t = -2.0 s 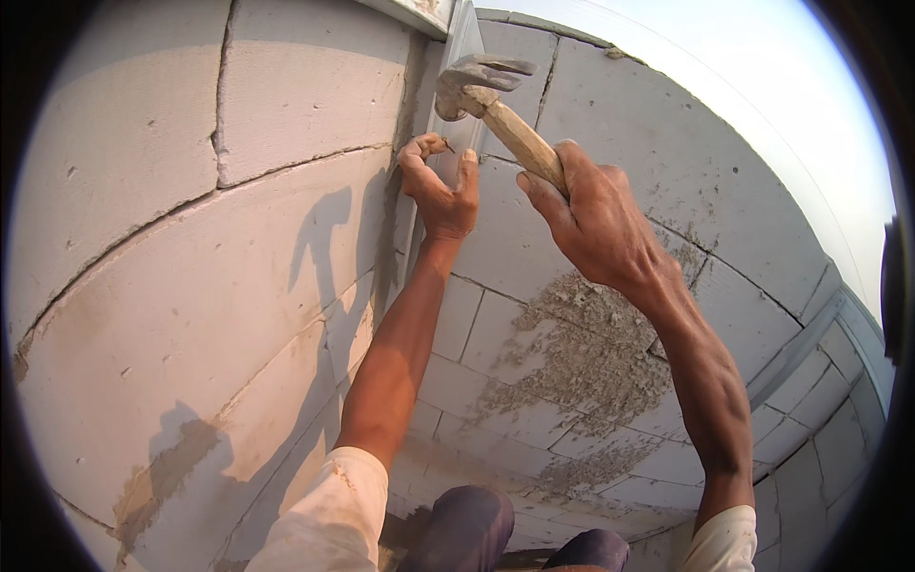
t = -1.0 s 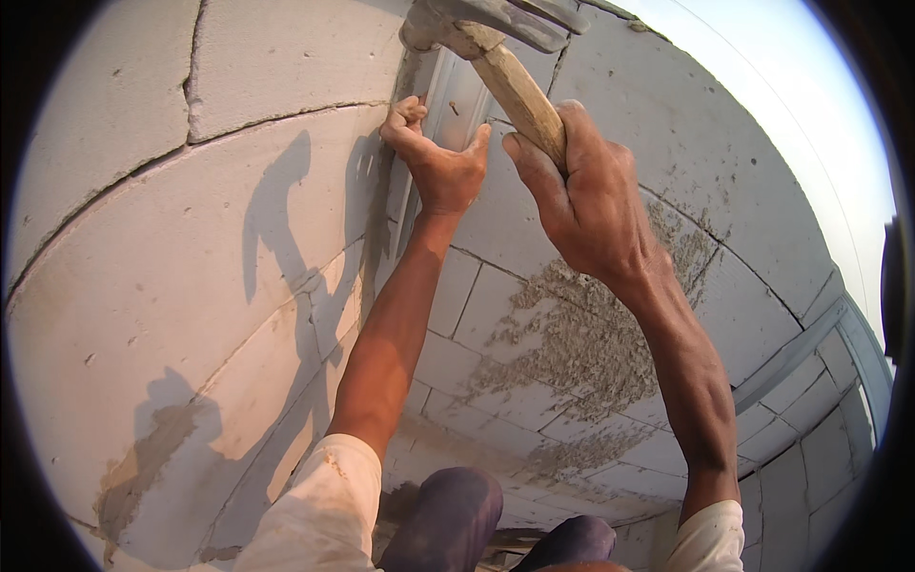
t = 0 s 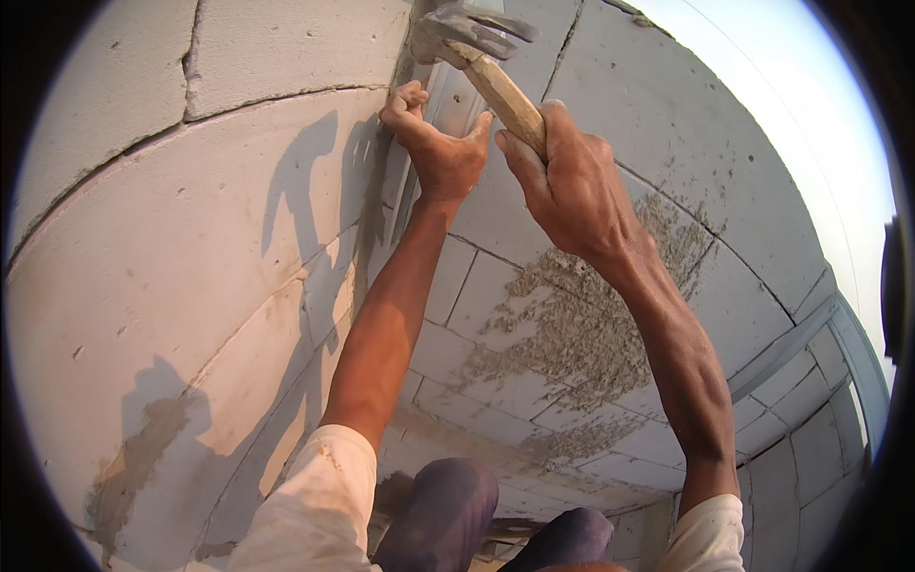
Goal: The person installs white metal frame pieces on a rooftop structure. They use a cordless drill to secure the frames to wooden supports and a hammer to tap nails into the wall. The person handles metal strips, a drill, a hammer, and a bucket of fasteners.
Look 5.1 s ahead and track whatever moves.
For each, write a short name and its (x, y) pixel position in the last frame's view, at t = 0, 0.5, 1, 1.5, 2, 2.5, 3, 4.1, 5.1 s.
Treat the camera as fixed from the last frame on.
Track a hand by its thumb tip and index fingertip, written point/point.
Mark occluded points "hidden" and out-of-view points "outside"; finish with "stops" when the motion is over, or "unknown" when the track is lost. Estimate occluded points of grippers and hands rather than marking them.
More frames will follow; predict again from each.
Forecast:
claw hammer with wooden handle: (493, 83) (486, 111) (495, 112) (562, 189) (576, 441) (538, 467) (553, 485) (558, 441) (601, 422)
left hand: (485, 115)/(419, 86) (485, 118)/(418, 86) (487, 119)/(427, 90) (478, 122)/(426, 89) (594, 426)/(595, 427) (570, 399)/(555, 425) (584, 421)/(573, 445) (554, 399)/(561, 420) (546, 417)/(555, 417)
right hand: (511, 146)/(536, 152) (515, 159)/(541, 159) (530, 164)/(551, 170) (538, 256)/(553, 243) (566, 468)/(574, 444) outside outside (565, 492)/(582, 472) (583, 479)/(595, 462)

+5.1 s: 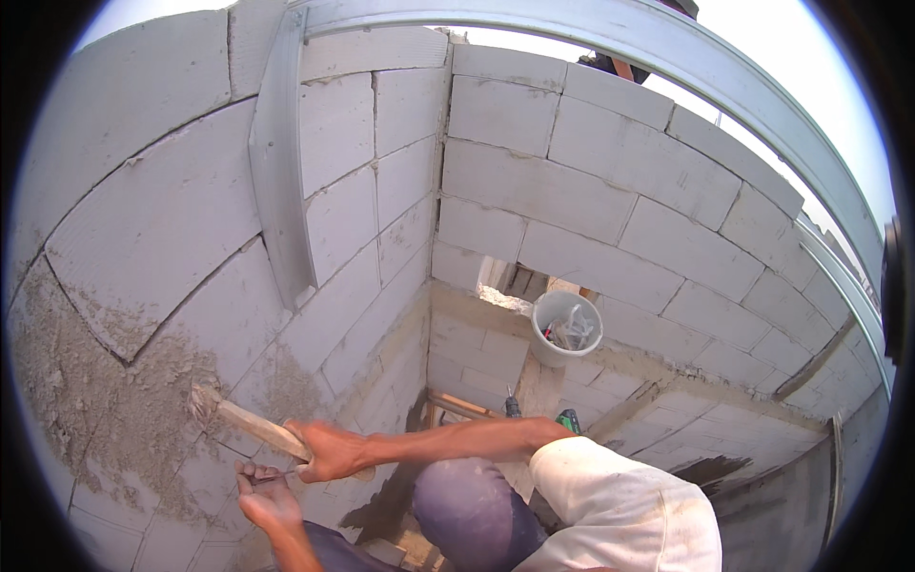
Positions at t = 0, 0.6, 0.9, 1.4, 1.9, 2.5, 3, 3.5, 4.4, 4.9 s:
claw hammer with wooden handle: (246, 420) (261, 402) (290, 387) (242, 432) (204, 471) hidden hidden hidden hidden hidden
left hand: (235, 464)/(240, 451) (269, 487)/(258, 479) unknown
right hand: (305, 466)/(295, 437) (304, 463)/(308, 444) (316, 439)/(319, 423) (281, 478)/(303, 469) (236, 499)/(261, 494) (131, 564)/(114, 539) unknown

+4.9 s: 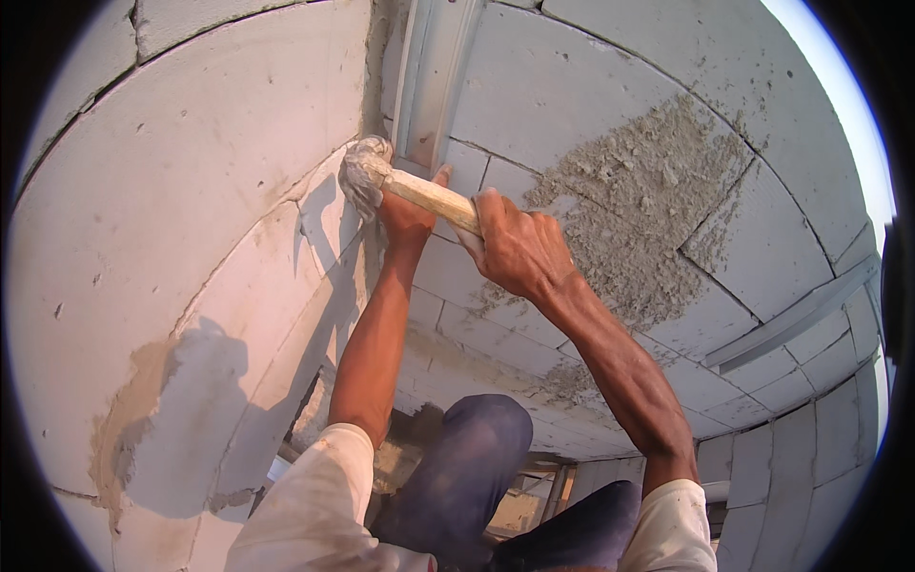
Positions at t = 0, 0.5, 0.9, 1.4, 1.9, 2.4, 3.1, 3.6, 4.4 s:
claw hammer with wooden handle: (415, 190) (454, 169) (555, 232) (610, 257) (603, 262) (530, 96) (442, 108) (440, 93) (455, 112)
small steel nail: hidden hidden hidden (418, 83) (427, 71) (435, 72) hidden hidden hidden
left hand: (449, 175)/(392, 147) (443, 171)/(397, 144) (411, 164)/(404, 150) (418, 65)/(403, 57) (417, 60)/(400, 57) (427, 70)/(393, 62) (428, 66)/(396, 54) (417, 77)/(392, 65) (454, 118)/(401, 92)
right hand: (469, 229)/(489, 216) (493, 205)/(512, 197) (556, 277)/(578, 270) (604, 312)/(607, 326) (597, 323)/(599, 331) (541, 194)/(561, 189) (497, 166)/(525, 163) (496, 172)/(521, 151) (503, 170)/(524, 149)

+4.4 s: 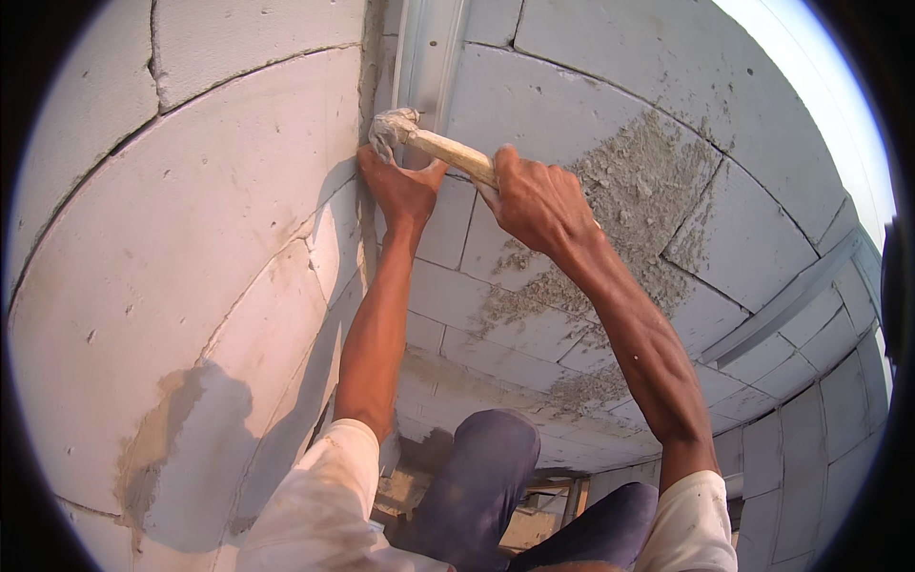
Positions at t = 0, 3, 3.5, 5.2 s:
claw hammer with wooden handle: (443, 149) outside outside outside
right hand: (490, 200)/(508, 179) outside (690, 563)/(693, 559) (679, 551)/(678, 551)

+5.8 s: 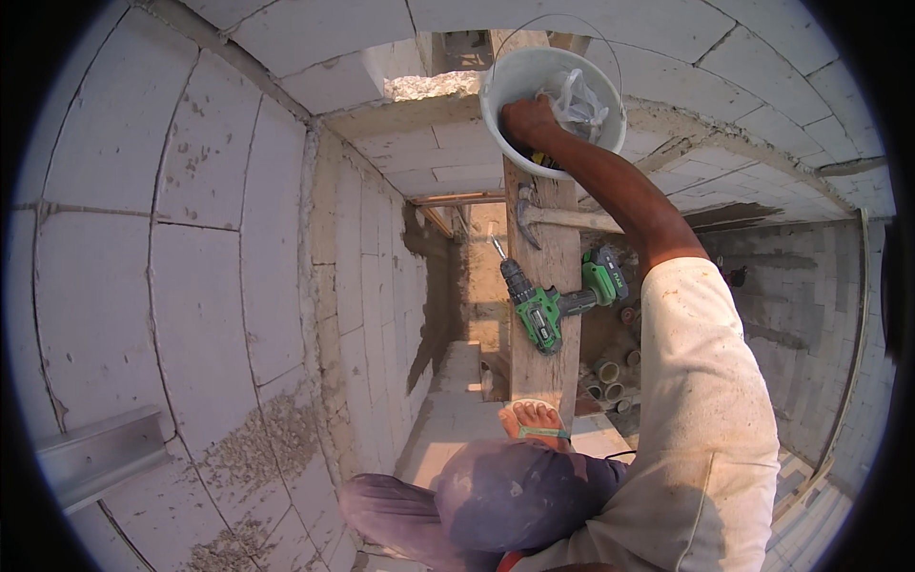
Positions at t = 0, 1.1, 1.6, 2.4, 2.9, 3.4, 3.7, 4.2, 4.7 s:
green cordless drill: (546, 309) (546, 309) (546, 309) (546, 309) (558, 291) (556, 283) (553, 287) (314, 482) hidden
right hand: (514, 120)/(511, 122) (522, 118)/(515, 115) (518, 113)/(516, 112) (470, 443)/(455, 438) (590, 304)/(576, 274) (565, 290)/(558, 267) (557, 324)/(554, 275) (319, 566)/(307, 481) unknown

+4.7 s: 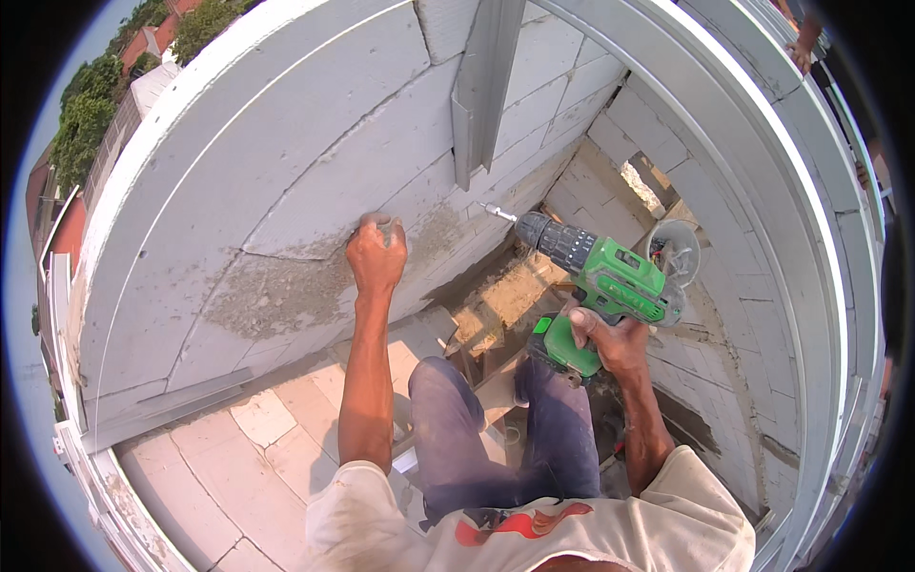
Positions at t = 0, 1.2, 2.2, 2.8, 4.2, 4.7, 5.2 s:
green cordless drill: (608, 283) (276, 438) (141, 401) (138, 393) (164, 392) (148, 394) (145, 403)
left hand: (397, 225)/(386, 222) (135, 503)/(96, 495) (120, 508)/(104, 499) (57, 415)/(55, 405) (86, 348)/(92, 344) stops
right hand: (572, 311)/(581, 293) (261, 483)/(279, 467) (139, 443)/(144, 429) (140, 443)/(147, 427) (156, 446)/(188, 437) (141, 450)/(173, 439) (145, 457)/(149, 425)

